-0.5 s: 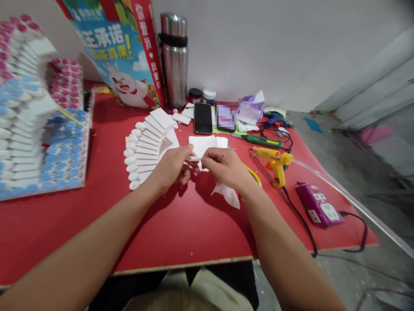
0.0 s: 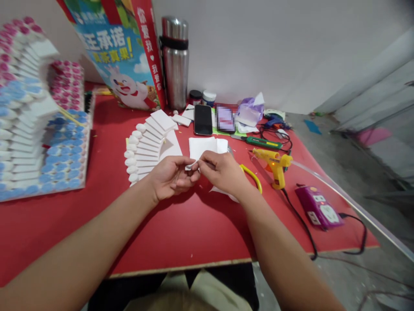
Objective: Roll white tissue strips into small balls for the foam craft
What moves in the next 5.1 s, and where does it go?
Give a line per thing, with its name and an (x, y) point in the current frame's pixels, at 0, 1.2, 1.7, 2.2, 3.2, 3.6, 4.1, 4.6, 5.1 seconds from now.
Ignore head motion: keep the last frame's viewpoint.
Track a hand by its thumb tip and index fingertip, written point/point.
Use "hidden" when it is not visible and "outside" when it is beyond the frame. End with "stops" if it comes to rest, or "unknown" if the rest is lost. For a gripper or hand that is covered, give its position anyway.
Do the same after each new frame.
white tissue strip: (217, 187) (223, 197) (224, 199) (220, 195) (220, 198) (223, 199) (223, 189) (229, 189) (222, 186)
left hand: (194, 162)/(192, 168) (192, 168)/(195, 173) (196, 164)/(195, 170) (196, 167)/(197, 170) (198, 160)/(203, 167) (197, 160)/(203, 164) (202, 157)/(205, 158) (204, 155)/(203, 161) (201, 155)/(201, 160)
right hand: (201, 163)/(201, 170) (201, 160)/(202, 172) (202, 163)/(203, 174) (201, 161)/(202, 172) (203, 161)/(204, 171) (201, 160)/(205, 168) (211, 145)/(206, 156) (203, 154)/(201, 157) (200, 157)/(204, 161)

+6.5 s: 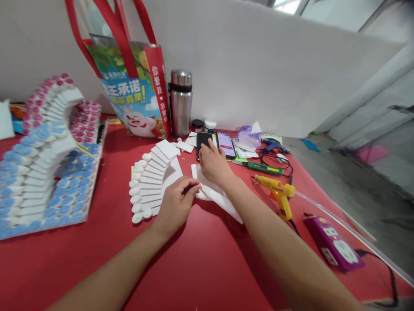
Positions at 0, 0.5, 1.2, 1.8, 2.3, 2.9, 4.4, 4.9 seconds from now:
white tissue strip: (219, 201) (225, 212) (223, 217) (220, 225) (220, 221) (226, 220) (224, 212) (215, 222)
left hand: (199, 184)/(202, 187) (203, 185)/(204, 189) (205, 185)/(201, 186) (202, 187)/(205, 188) (203, 191)/(211, 186) (209, 191)/(209, 188) (206, 187)/(206, 188) (203, 188)/(206, 187)
right hand: (204, 157)/(198, 155) (209, 178)/(205, 185) (202, 187)/(206, 191) (203, 188)/(205, 197) (204, 185)/(206, 192) (206, 190)/(205, 199) (203, 189)/(204, 191) (204, 189)/(205, 197)

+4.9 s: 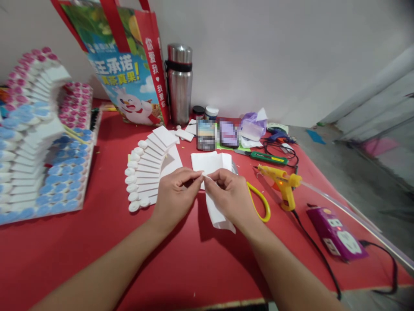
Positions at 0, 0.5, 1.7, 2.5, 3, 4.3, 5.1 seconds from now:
white tissue strip: (215, 213) (222, 205) (224, 201) (227, 203) (222, 203) (223, 202) (230, 198)
right hand: (204, 179)/(205, 187) (209, 180)/(209, 186) (219, 164)/(211, 177) (205, 181)/(202, 172) (207, 182)/(208, 186) (205, 179)/(208, 183) (212, 174)/(205, 182)

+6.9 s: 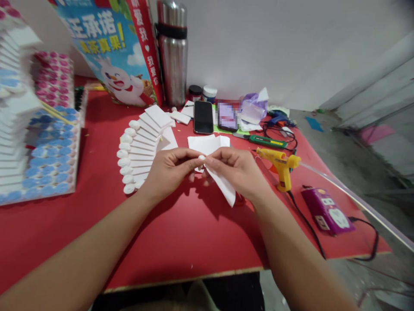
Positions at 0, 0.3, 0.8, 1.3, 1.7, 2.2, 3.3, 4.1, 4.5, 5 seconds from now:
white tissue strip: (222, 183) (221, 178) (209, 162) (210, 162) (211, 165) (211, 161) (212, 164) (213, 170) (212, 163) (213, 163)
left hand: (205, 160)/(204, 159) (203, 158)/(203, 156) (203, 156)/(200, 155) (203, 158)/(199, 155) (208, 169)/(199, 160) (203, 158)/(205, 155) (204, 158)/(203, 154) (211, 172)/(201, 168) (206, 161)/(205, 157) (205, 160)/(202, 157)
right hand: (206, 155)/(208, 165) (211, 153)/(199, 163) (200, 159)/(201, 155) (202, 158)/(203, 165) (204, 164)/(201, 168) (203, 156)/(205, 163) (206, 160)/(208, 166) (208, 169)/(206, 177) (202, 161)/(207, 164) (207, 161)/(209, 167)

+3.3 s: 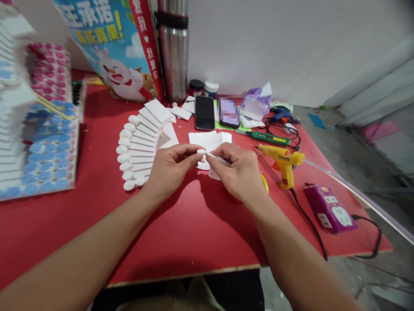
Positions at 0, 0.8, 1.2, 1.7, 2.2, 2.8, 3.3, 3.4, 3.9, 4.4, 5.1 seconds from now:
white tissue strip: (214, 161) (215, 166) (214, 159) (214, 160) (211, 164) (216, 163) (209, 157) (208, 156) (204, 160) (201, 157) (202, 164)
left hand: (206, 154)/(204, 150) (213, 169)/(202, 164) (207, 157)/(207, 153) (207, 156)/(204, 153) (210, 166)/(207, 158) (206, 159)/(204, 153) (207, 157)/(201, 152) (207, 157)/(200, 151) (211, 168)/(196, 158) (211, 164)/(198, 156) (211, 172)/(199, 165)
right hand: (208, 157)/(210, 163) (210, 166)/(208, 173) (204, 157)/(208, 161) (209, 157)/(211, 164) (211, 164)/(209, 169) (212, 148)/(202, 158) (201, 157)/(201, 155) (201, 156)/(207, 160) (205, 163)/(204, 167) (200, 159)/(204, 166) (207, 166)/(202, 172)

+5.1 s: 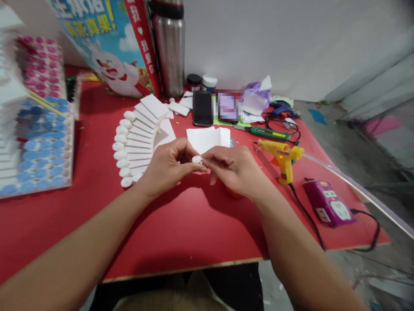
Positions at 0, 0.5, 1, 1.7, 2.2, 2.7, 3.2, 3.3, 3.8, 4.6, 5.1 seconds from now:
white tissue strip: (199, 160) (202, 156) (209, 152) (204, 153) (207, 156) (203, 152) stops
left hand: (208, 168)/(196, 161) (205, 160)/(208, 154) (208, 157)/(205, 154) (205, 155)/(203, 151) (203, 155)/(206, 152) (207, 155)/(204, 151) (208, 157)/(205, 154) (207, 157)/(205, 153) (209, 157)/(205, 154) (205, 155)/(204, 152) (206, 156)/(203, 155)
right hand: (204, 161)/(200, 168) (204, 156)/(204, 163) (204, 152)/(211, 156) (202, 151)/(207, 156) (204, 149)/(209, 151) (204, 152)/(210, 158) (203, 149)/(208, 158) (204, 147)/(210, 159) (206, 155)/(208, 162) (206, 160)/(206, 161) (209, 151)/(208, 155)

